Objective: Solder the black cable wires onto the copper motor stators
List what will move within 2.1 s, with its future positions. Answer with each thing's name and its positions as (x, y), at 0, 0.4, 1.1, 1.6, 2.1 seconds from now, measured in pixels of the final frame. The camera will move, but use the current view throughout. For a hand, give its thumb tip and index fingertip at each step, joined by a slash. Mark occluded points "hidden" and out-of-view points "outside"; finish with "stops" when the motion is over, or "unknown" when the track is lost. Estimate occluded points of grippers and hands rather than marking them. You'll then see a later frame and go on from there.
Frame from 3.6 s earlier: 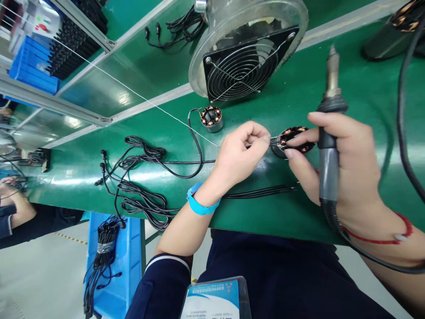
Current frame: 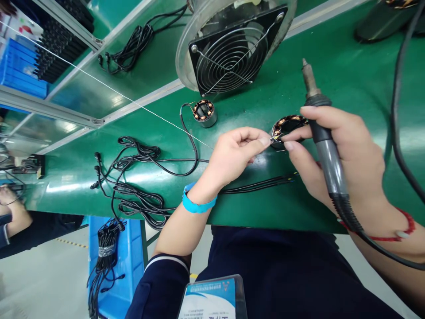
solder wire: (159, 117) (159, 117) (168, 88) (161, 100) (166, 89)
left hand: (272, 138)/(266, 144) (269, 138)/(266, 142) (274, 140)/(274, 144) (263, 144)/(267, 140) (269, 142)/(283, 127)

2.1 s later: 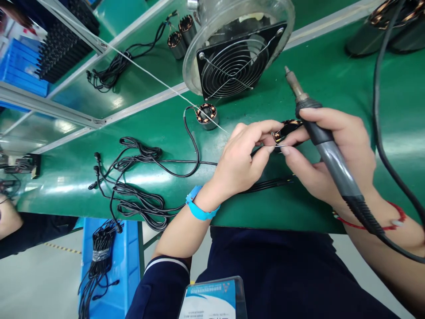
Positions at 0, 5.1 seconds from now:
soldering iron: (324, 142) (355, 120)
solder wire: (174, 91) (175, 110)
left hand: (269, 143)/(283, 129) (268, 144)/(268, 148)
right hand: (280, 148)/(297, 109) (305, 142)/(303, 103)

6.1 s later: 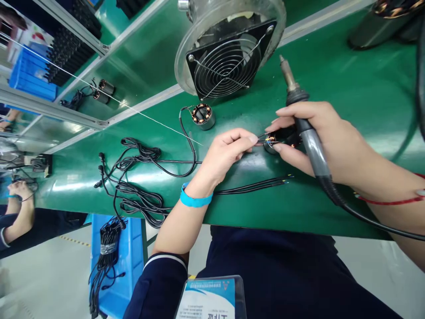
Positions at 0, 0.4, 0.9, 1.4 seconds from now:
soldering iron: (306, 131) (315, 132) (313, 132) (321, 128)
copper-wound motor stator: (280, 140) (290, 142) (288, 143) (275, 140)
left hand: (262, 133)/(255, 145) (290, 139)/(270, 143) (277, 138)/(267, 146) (247, 134)/(249, 146)
right hand: (273, 148)/(272, 116) (279, 151)/(279, 113) (279, 145)/(277, 116) (285, 134)/(288, 102)

